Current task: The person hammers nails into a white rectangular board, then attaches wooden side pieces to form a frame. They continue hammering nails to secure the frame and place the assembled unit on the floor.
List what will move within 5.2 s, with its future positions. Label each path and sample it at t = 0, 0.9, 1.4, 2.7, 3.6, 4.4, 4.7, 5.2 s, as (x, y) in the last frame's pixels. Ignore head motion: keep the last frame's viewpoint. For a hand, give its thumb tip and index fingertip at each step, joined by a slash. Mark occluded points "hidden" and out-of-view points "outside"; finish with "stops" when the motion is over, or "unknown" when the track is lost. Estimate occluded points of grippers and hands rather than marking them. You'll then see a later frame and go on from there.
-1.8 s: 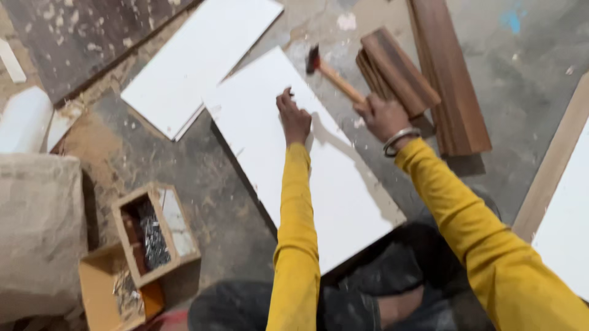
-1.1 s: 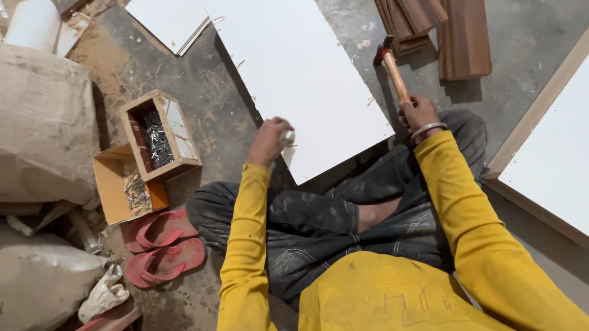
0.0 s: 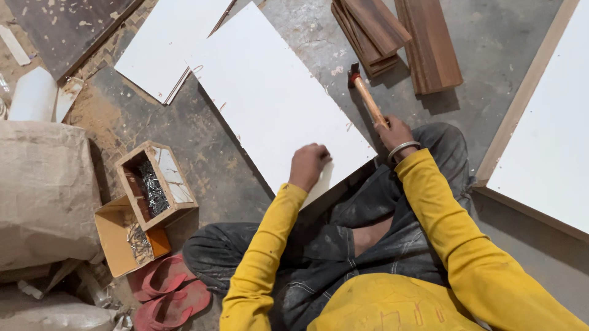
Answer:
wooden-handled hammer: (367, 99) (355, 99) (358, 105) (328, 104) (335, 106) (345, 100) (371, 39) (347, 50)
small metal nail: (329, 158) (301, 86) (305, 94) (309, 97) (317, 92) hidden hidden hidden
left hand: (327, 156)/(324, 156) (301, 87)/(298, 83) (305, 98)/(305, 95) (309, 100)/(309, 96) (318, 94)/(317, 90) (306, 105)/(292, 77) stops
right hand: (376, 125)/(381, 120) (367, 131)/(369, 129) (369, 136)/(373, 133) (352, 134)/(359, 123) (364, 131)/(370, 120) (374, 115)/(381, 108) (396, 87)/(403, 85) (386, 85)/(396, 79)

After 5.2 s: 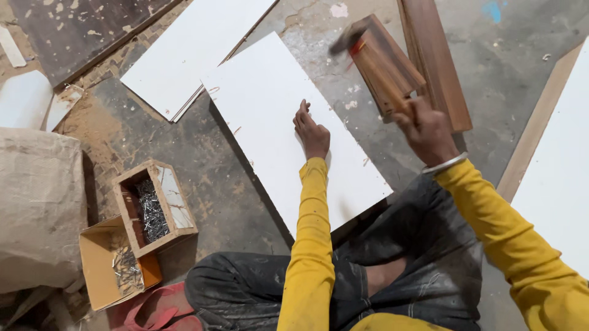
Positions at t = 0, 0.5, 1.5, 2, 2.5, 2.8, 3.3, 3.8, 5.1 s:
wooden-handled hammer: (377, 78) (375, 82) (389, 141) stops
white board with wooden side frame: (293, 134) (293, 134) (296, 136) (322, 125) (306, 145) (298, 118) (296, 121) (304, 133) (303, 128)
left hand: (316, 128)/(304, 101) (316, 128)/(305, 99) (306, 190)/(286, 190) (228, 165)/(248, 151) (286, 210)/(283, 200) (280, 185)/(264, 180) (276, 169)/(271, 167) (316, 196)/(314, 192) (328, 200)/(328, 191)
right hand: (401, 115)/(410, 110) (390, 119)/(400, 110) (350, 164)/(362, 136) (417, 146)/(419, 115) (383, 196)/(387, 176) (361, 176)/(365, 156) (358, 168)/(364, 158) (383, 181)/(388, 169) (394, 202)/(399, 185)

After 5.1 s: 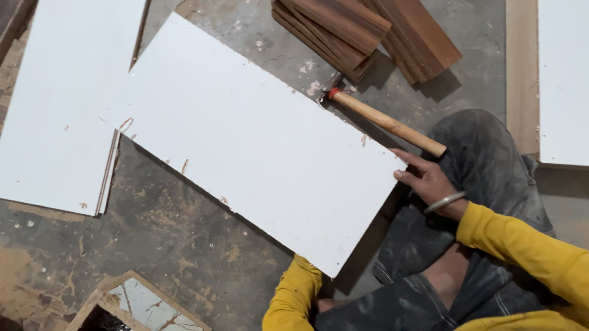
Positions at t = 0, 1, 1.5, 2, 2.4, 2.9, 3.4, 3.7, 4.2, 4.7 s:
wooden-handled hammer: (379, 119) (379, 119) (365, 101) (406, 105) (410, 148) (434, 145) (411, 186) (441, 183) (406, 183) (352, 111)
white board with wooden side frame: (262, 143) (259, 140) (271, 144) (258, 140) (256, 142) (256, 145) (253, 147) (256, 145) (257, 148) (261, 154)
left hand: (320, 196)/(315, 186) (226, 201)/(218, 193) (244, 182)/(240, 181) (239, 189)/(240, 195) (237, 187)/(239, 196) (233, 191)/(237, 198) (234, 190)/(238, 198) (236, 190)/(239, 199) (240, 190)/(241, 196) (134, 311)/(129, 304)
right hand: (395, 174)/(391, 152) (345, 141)/(352, 139) (335, 125)/(338, 115) (395, 130)/(389, 134) (418, 174)/(419, 174) (431, 181)/(427, 176) (416, 187)/(418, 190) (435, 202)/(435, 196) (420, 197)/(422, 203) (354, 116)/(360, 105)

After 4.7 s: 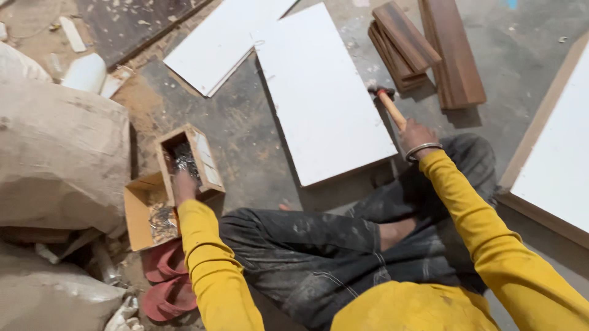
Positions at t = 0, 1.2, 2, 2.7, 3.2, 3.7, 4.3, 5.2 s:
wooden-handled hammer: (394, 112) (383, 123) (380, 123) (407, 113) (374, 166) (384, 184) (376, 178) (371, 181)
small metal nail: hidden (302, 169) (329, 168) (335, 165) stops
left hand: (191, 173)/(191, 168) (302, 165)/(298, 170) (330, 168)/(329, 163) (336, 165)/(334, 163) stops
right hand: (398, 128)/(408, 124) (374, 163)/(384, 138) (384, 139)/(393, 122) (400, 130)/(398, 136) (384, 191)/(387, 197) (401, 211)/(406, 219) (393, 207)/(398, 206) (388, 207)/(396, 205)

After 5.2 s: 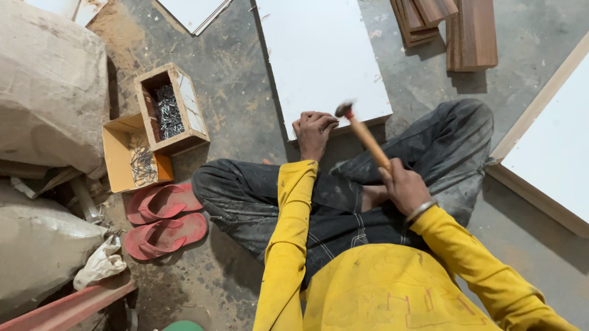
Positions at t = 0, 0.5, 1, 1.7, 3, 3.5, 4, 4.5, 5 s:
wooden-handled hammer: (367, 141) (371, 134) (447, 122) (363, 142) (422, 88) stops
white board with wooden side frame: (320, 55) (320, 55) (320, 55) (320, 55) (324, 37) outside outside outside outside
left hand: (335, 124)/(334, 121) (314, 122)/(304, 96) (313, 121)/(304, 95) (314, 122)/(304, 95) (301, 106)/(306, 115) outside outside outside outside
right hand: (380, 170)/(389, 168) (379, 164)/(390, 162) (410, 156)/(413, 145) (381, 166)/(391, 162) (372, 103)/(389, 76) (420, 10)/outside outside outside outside

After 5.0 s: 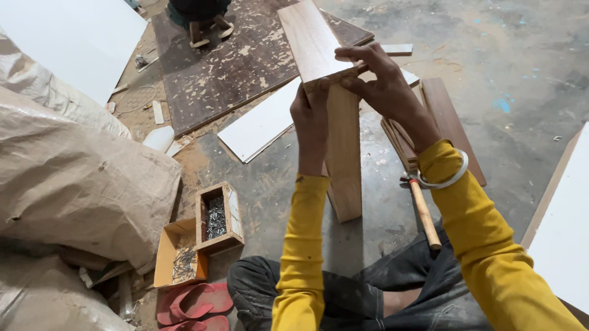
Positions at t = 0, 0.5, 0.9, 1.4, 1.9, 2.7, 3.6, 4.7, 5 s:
white board with wooden side frame: (339, 120) (338, 121) (338, 123) (339, 123) (340, 124) (344, 121) (316, 143) (370, 122) (405, 117)
left hand: (319, 83)/(324, 84) (324, 81)/(325, 84) (316, 96)/(329, 90) (317, 93)/(326, 101) (314, 93)/(323, 100) (318, 93)/(328, 99) (411, 116)/(382, 79) (447, 117)/(449, 78) (483, 137)/(502, 94)
right hand: (342, 82)/(339, 52) (337, 85)/(332, 58) (336, 90)/(331, 62) (336, 87)/(331, 58) (338, 91)/(332, 56) (340, 91)/(341, 49) (406, 60)/(393, 40) (507, 13)/(466, 0) (570, 32)/(536, 22)

